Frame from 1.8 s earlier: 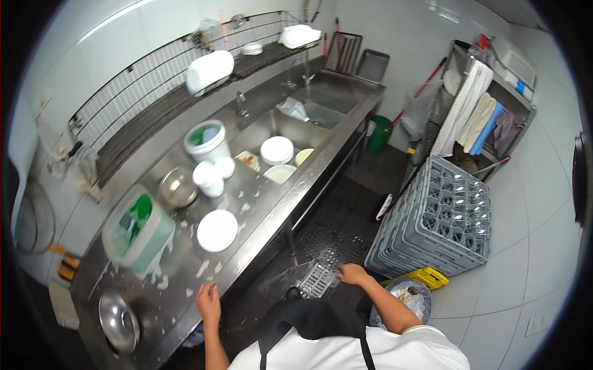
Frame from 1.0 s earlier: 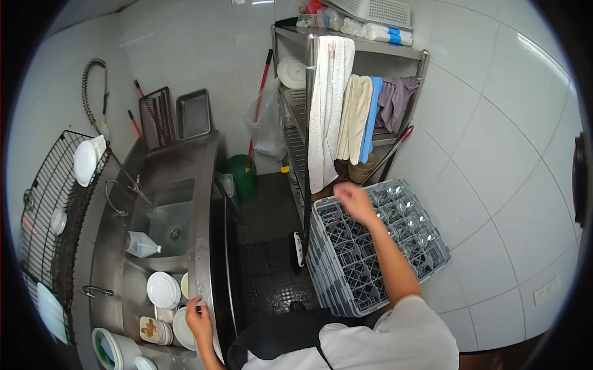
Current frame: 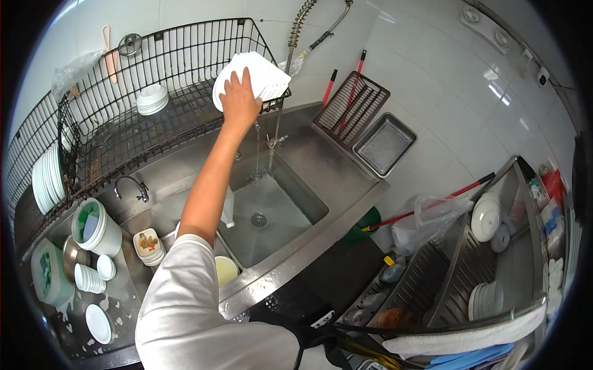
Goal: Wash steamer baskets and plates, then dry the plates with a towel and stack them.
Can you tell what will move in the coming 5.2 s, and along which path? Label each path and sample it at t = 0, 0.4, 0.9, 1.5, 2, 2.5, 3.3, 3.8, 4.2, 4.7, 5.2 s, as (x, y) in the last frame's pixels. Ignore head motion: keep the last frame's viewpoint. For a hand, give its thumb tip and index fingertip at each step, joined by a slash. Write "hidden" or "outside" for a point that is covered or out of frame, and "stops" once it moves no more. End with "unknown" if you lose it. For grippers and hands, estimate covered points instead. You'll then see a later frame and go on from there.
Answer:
cream towel: (443, 339) (408, 305) (339, 261) (188, 359) hidden hidden hidden hidden hidden hidden hidden
round white plate: (228, 85) (237, 65) (147, 128) outside hidden hidden hidden hidden hidden hidden hidden
left hand: (257, 95)/(244, 67) (233, 81)/(226, 66) (127, 151)/(121, 139) outside unknown

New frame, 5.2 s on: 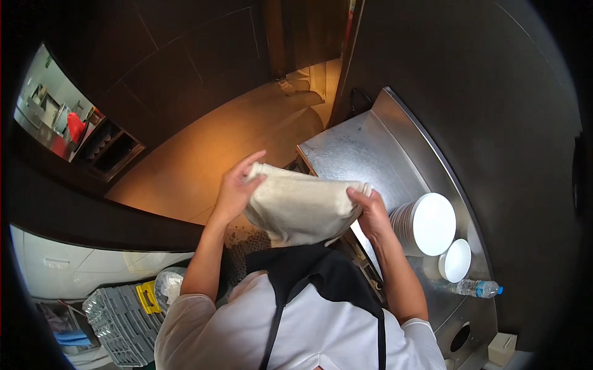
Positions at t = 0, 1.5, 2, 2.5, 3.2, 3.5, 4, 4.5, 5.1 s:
cream towel: (304, 206) (326, 200) (342, 189) (368, 193) (325, 178) (351, 182) (369, 208) (418, 234) (475, 227)
left hand: (267, 174)/(258, 142) (296, 161)/(306, 154) (300, 171)/(304, 138) (326, 135)/(325, 142) (330, 93)/(327, 99) (329, 95)/(325, 104) (384, 194)/(393, 187) (384, 239)/(405, 213) (391, 197)/(391, 194)
right hand: (358, 182)/(348, 181) (384, 191)/(377, 185) (405, 199)/(410, 192) (432, 214)/(433, 207) (346, 249)/(349, 243) (402, 220)/(399, 211) (408, 208)/(413, 200) (434, 223)/(430, 213) (461, 226)/(462, 220)

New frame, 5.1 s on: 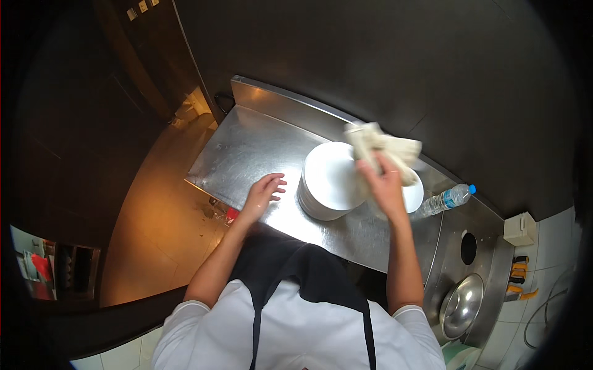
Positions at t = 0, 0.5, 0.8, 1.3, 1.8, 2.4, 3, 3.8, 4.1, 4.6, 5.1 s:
cream towel: (382, 153) (342, 178) (353, 169) (339, 163) (344, 196) (330, 175) (367, 188) (344, 157) (283, 160) (337, 174) (265, 150)
round white plate: (335, 176) (335, 176) (335, 176) (335, 176) (335, 176) (335, 176) (335, 174) (335, 201) (299, 185) (269, 162) (268, 179)
left hand: (278, 177)/(282, 172) (310, 148)/(317, 143) (322, 156)/(325, 145) (325, 137)/(329, 137) (329, 141)/(331, 135) (300, 139)/(315, 141) (323, 144)/(317, 137) (325, 168)/(327, 151) (285, 143)/(273, 120) (264, 144)/(268, 146) (257, 151)/(248, 120)
right hand: (361, 162)/(363, 154) (322, 210)/(328, 188) (342, 181)/(358, 164) (337, 177)/(342, 170) (393, 199)/(381, 184) (310, 208)/(316, 178) (353, 198)/(367, 194) (372, 182)/(346, 167) (320, 188)/(304, 188) (342, 199)/(335, 185) (305, 175)/(285, 179)

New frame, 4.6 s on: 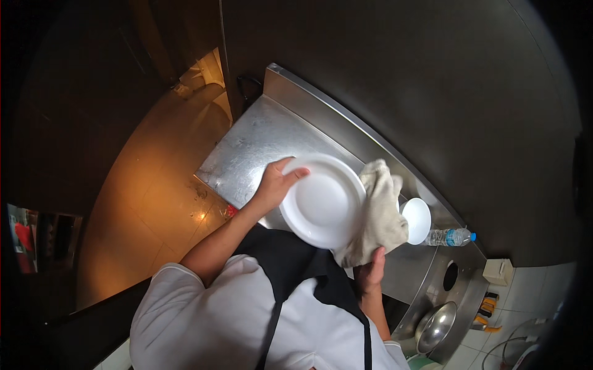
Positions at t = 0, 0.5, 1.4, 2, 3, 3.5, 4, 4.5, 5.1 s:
cream towel: (378, 215) (302, 166) (424, 203) (372, 210) (378, 203) (371, 211) (376, 233) (367, 237) (386, 228)
round white plate: (322, 201) (320, 220) (269, 154) (284, 156) stops
left hand: (309, 167)/(309, 166) (313, 187)/(297, 137) (251, 139)/(244, 137) (356, 190)/(357, 170) (347, 169)/(359, 169) (359, 168)/(366, 167) (360, 171)/(367, 170) (368, 182)/(369, 169) (361, 180)/(356, 170)
right hand: (382, 245)/(371, 222) (342, 205)/(318, 202) (414, 216)/(420, 209) (372, 226)/(369, 217) (343, 221)/(352, 197) (366, 205)/(383, 187) (364, 247)/(378, 227) (352, 253)/(359, 232) (377, 235)/(396, 224)

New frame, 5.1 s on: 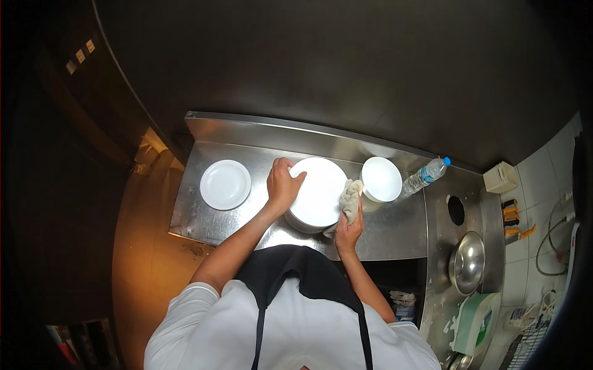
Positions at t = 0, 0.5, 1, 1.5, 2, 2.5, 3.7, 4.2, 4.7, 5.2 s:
cream towel: (349, 201) (349, 172) (271, 240) (274, 161) (298, 210) (333, 174) (329, 216) (315, 204) (343, 211) (355, 187)
round white plate: (317, 191) (317, 213) (303, 215) (275, 210) (228, 186) (222, 187) (232, 182) stops
round white plate: hidden hidden (308, 180) (308, 180) (308, 180) (308, 180) (308, 180) (308, 180) (314, 191) (318, 221)
left hand: (301, 169)/(291, 163) (308, 185)/(301, 165) (274, 191)/(270, 180) (262, 182)/(260, 169) (206, 175)/(209, 175) (203, 176)/(200, 179) (290, 182)/(292, 167) (281, 176)/(290, 166) (295, 182)/(289, 171) (309, 196)/(310, 181)
right hand: (344, 211)/(357, 192) (362, 177)/(341, 163) (306, 210)/(294, 210) (292, 168)/(268, 170) (315, 188)/(302, 189) (327, 187)/(334, 165) (326, 240)/(320, 214) (296, 224)/(291, 199) (340, 218)/(348, 198) (372, 185)/(351, 175)

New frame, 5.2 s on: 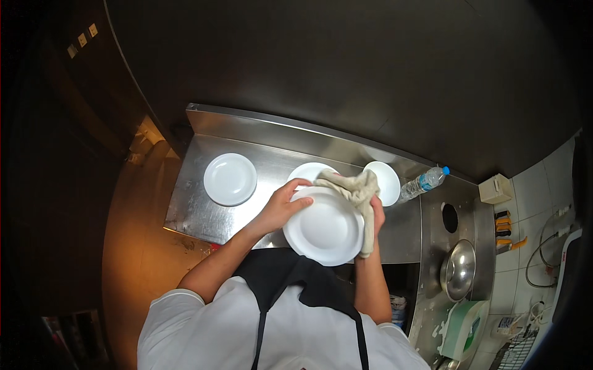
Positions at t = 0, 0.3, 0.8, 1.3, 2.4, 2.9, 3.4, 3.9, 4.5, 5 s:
cream towel: (359, 192) (296, 188) (331, 197) (312, 245) (333, 186) (323, 199) (319, 205) (311, 195) (350, 206) (308, 182)
round white plate: (323, 225) (312, 227) (279, 210) (256, 202) (229, 178) stops
round white plate: (310, 174) (310, 174) (310, 174) (310, 174) (310, 174) (310, 174) (310, 174) (310, 174) (329, 187) (322, 222)
left hand: (312, 198)/(313, 183) (302, 196)/(269, 159) (270, 186)/(266, 183) (245, 180)/(247, 174) (210, 170)/(205, 164) (294, 184)/(293, 169) (282, 174)/(295, 169) (277, 163)/(295, 168) (312, 173)/(306, 169) (314, 194)/(289, 157)
right hand: (375, 191)/(355, 180) (319, 204)/(297, 205) (344, 185)/(322, 174) (294, 204)/(283, 204) (310, 187)/(318, 166) (318, 220)/(317, 199) (305, 216)/(305, 200) (289, 208)/(290, 191) (355, 206)/(359, 195) (327, 206)/(313, 199)

